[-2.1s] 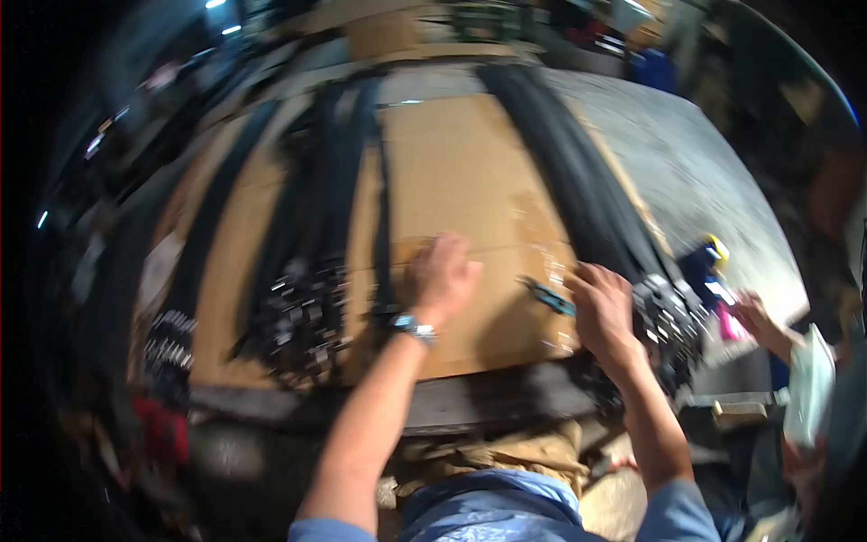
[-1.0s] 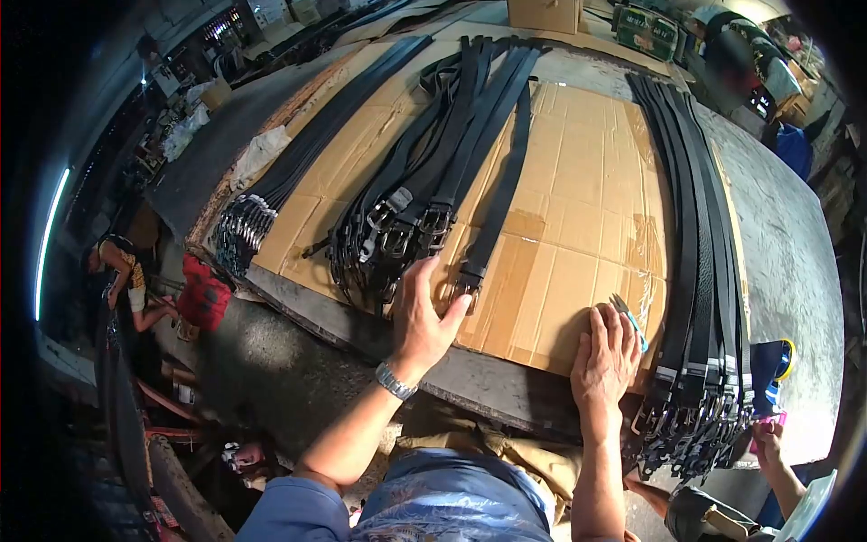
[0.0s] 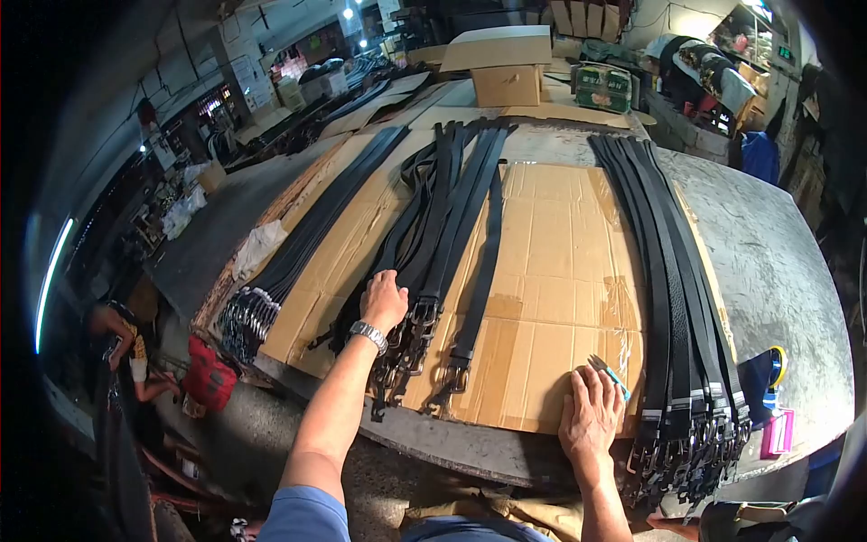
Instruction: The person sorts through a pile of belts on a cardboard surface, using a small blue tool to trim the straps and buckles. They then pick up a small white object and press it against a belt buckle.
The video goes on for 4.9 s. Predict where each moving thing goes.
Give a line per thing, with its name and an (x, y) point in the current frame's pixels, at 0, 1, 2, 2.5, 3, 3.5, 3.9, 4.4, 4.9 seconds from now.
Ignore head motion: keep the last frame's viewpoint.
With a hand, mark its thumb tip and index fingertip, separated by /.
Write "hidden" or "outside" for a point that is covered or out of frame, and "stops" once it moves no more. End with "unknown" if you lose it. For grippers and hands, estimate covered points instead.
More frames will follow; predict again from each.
left hand: (401, 289)/(392, 274) (371, 293)/(356, 293) (370, 293)/(359, 297) (365, 280)/(336, 261) (301, 189)/(304, 167) (344, 166)/(338, 129) (281, 200)/(265, 151) (240, 241)/(204, 176) (216, 226)/(194, 143)

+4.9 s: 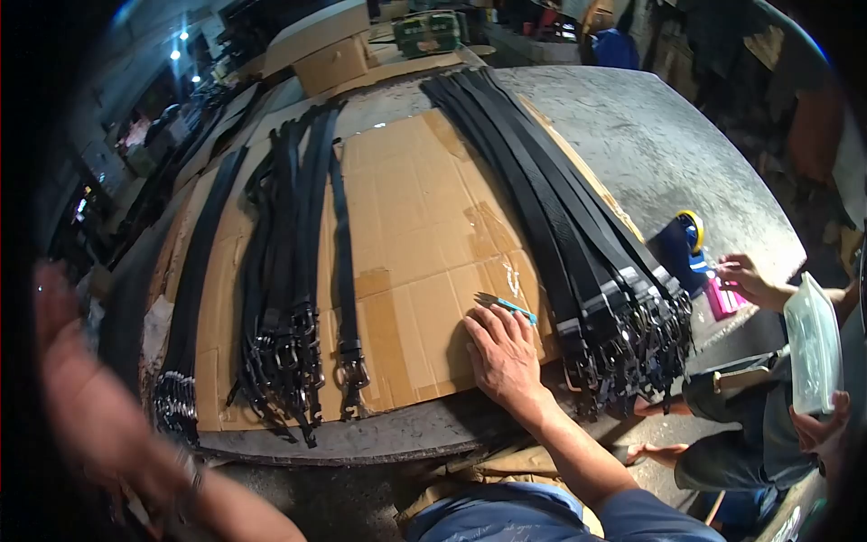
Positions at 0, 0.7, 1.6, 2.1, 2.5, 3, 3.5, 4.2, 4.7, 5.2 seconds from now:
small blue thread snips: (508, 306) (494, 312) (410, 250) (405, 265) (402, 268) (399, 269) (398, 269) (403, 258) stops
right hand: (472, 345)/(470, 318) (489, 332)/(480, 307) (401, 258)/(396, 240) (404, 272)/(393, 258) (400, 273)/(393, 263) (399, 270)/(394, 263) (396, 272)/(393, 265) (394, 267)/(390, 253) stops

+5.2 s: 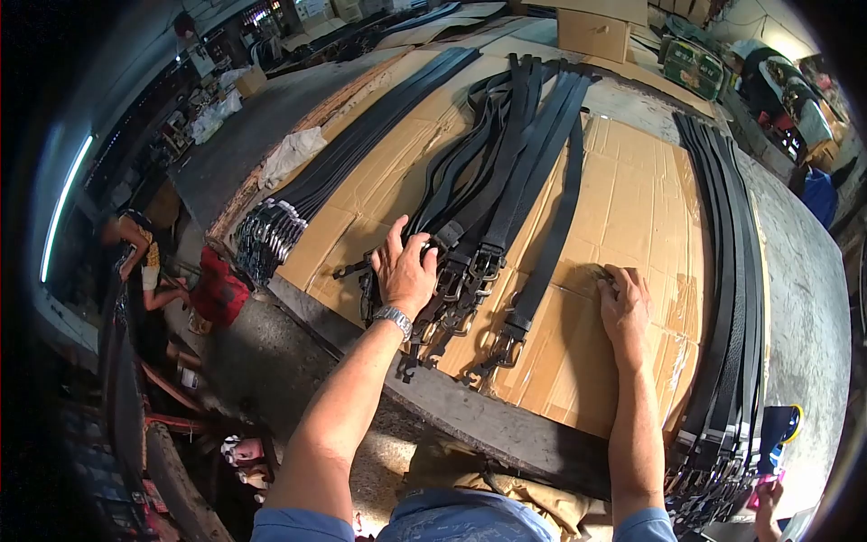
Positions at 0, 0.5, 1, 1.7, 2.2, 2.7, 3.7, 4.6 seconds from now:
small blue thread snips: (607, 278) (608, 277) (607, 278) (607, 278) (608, 277) (608, 280) (612, 280) (625, 270)
left hand: (430, 251)/(425, 239) (429, 252)/(426, 252) (430, 252)/(425, 251) (421, 249)/(408, 219) (418, 246)/(414, 225) stops
right hand: (605, 284)/(609, 269) (603, 286)/(609, 269) (605, 287)/(611, 269) (605, 288)/(610, 270) (603, 288)/(608, 271) (605, 288)/(609, 273) (606, 290)/(610, 275) (622, 279)/(621, 269)

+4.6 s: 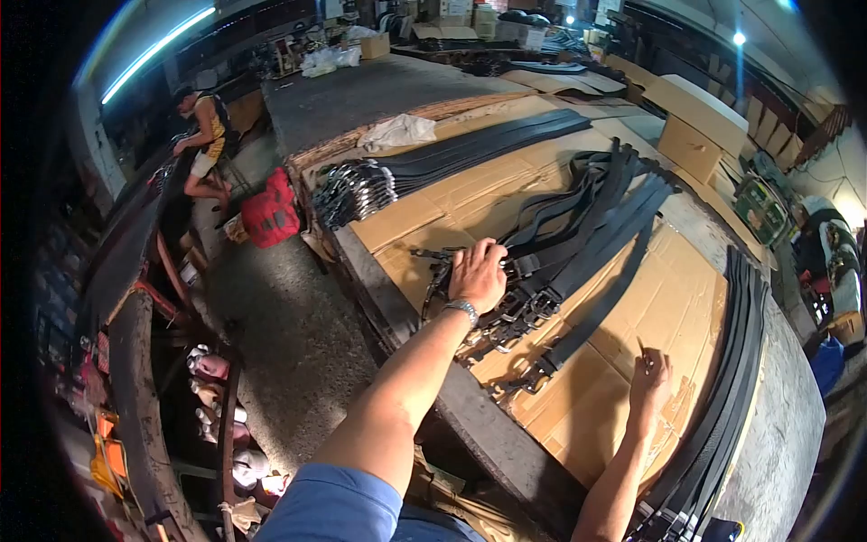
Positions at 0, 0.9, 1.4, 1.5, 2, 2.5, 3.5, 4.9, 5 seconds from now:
small blue thread snips: (645, 355) (641, 359) (675, 355) (665, 356) (768, 407) (632, 372) (669, 368) (683, 346) (683, 346)
right hand: (641, 360)/(643, 352) (640, 365)/(652, 348) (675, 352)/(692, 338) (665, 353)/(678, 339) (761, 410)/(784, 407) (606, 433)/(650, 415) (680, 371)/(675, 369) (677, 358)/(678, 360) (677, 357)/(678, 360)

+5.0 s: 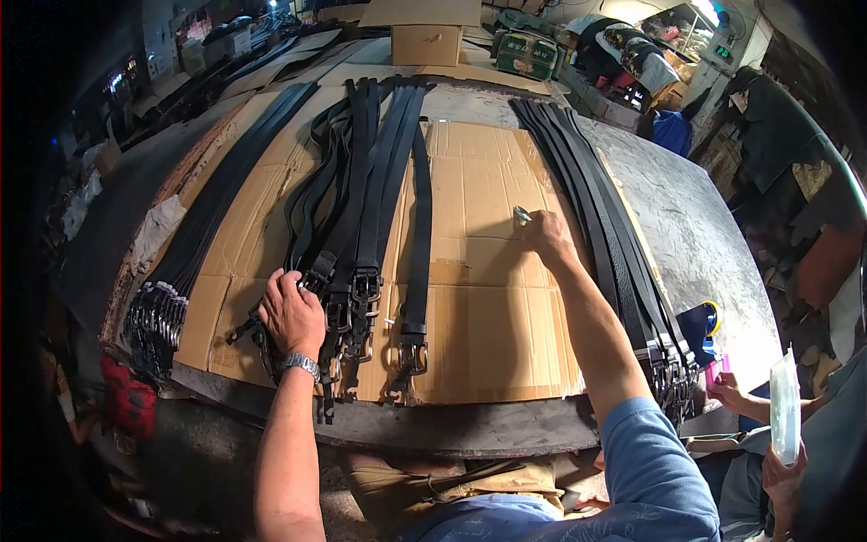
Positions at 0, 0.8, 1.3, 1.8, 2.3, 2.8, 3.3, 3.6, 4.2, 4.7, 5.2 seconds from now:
small blue thread snips: (524, 217) (527, 221) (531, 228) (536, 229) (542, 221) (547, 227) (541, 229) stops
right hand: (526, 229)/(529, 229) (525, 223)/(529, 225) (532, 234)/(535, 224) (537, 237)/(538, 231) (546, 222)/(538, 223) (539, 223)/(540, 224) (530, 225)/(532, 222) stops

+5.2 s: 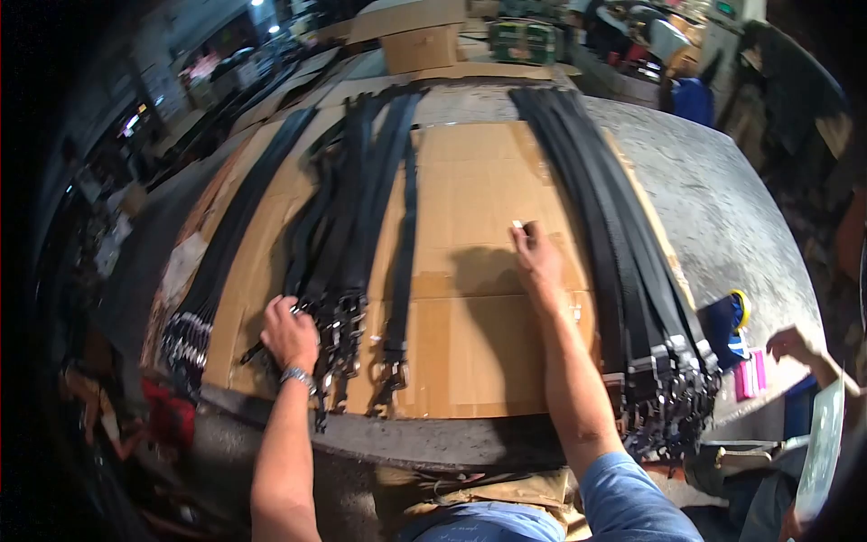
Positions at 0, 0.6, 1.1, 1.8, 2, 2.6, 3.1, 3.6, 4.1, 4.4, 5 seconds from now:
small blue thread snips: (523, 232) (524, 238) (523, 240) (466, 448) (460, 458) (456, 466) (460, 465) (466, 471) (470, 474) (470, 470) (479, 459)
left hand: (297, 313)/(290, 299) (301, 300)/(282, 292) (297, 303)/(282, 293) (437, 453)/(441, 446) (434, 462)/(440, 457) (434, 473)/(440, 470) (439, 473)/(443, 471) (443, 474)/(450, 473) (445, 474)/(453, 473) (441, 468)/(451, 471) (442, 458)/(449, 460)
right hand: (512, 226)/(521, 234) (507, 231)/(520, 234) (510, 239)/(512, 233) (455, 456)/(458, 444) (449, 465)/(453, 457) (447, 473)/(450, 463) (452, 474)/(454, 461) (457, 478)/(460, 467) (465, 482)/(465, 472) (466, 479)/(467, 469) (468, 466)/(473, 452)

